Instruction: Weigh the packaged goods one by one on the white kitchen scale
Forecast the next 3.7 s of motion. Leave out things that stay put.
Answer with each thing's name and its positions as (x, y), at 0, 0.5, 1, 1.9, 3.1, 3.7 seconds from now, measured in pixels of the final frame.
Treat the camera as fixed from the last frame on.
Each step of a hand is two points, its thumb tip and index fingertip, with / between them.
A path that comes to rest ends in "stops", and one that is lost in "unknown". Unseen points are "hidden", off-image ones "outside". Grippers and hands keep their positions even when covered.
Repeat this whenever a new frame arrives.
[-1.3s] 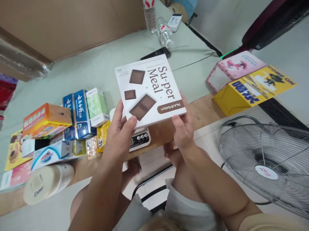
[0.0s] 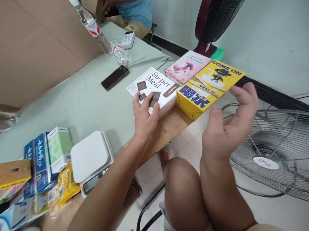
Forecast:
white Super Meal box: (154, 90) (154, 100) stops
yellow cream puff snack box: outside outside outside outside outside (95, 151)
left hand: (158, 103)/(153, 94) (150, 109)/(145, 98) outside outside unknown
right hand: (209, 109)/(221, 89) (200, 122)/(210, 103) outside/(81, 226) outside outside (93, 155)/(105, 135)

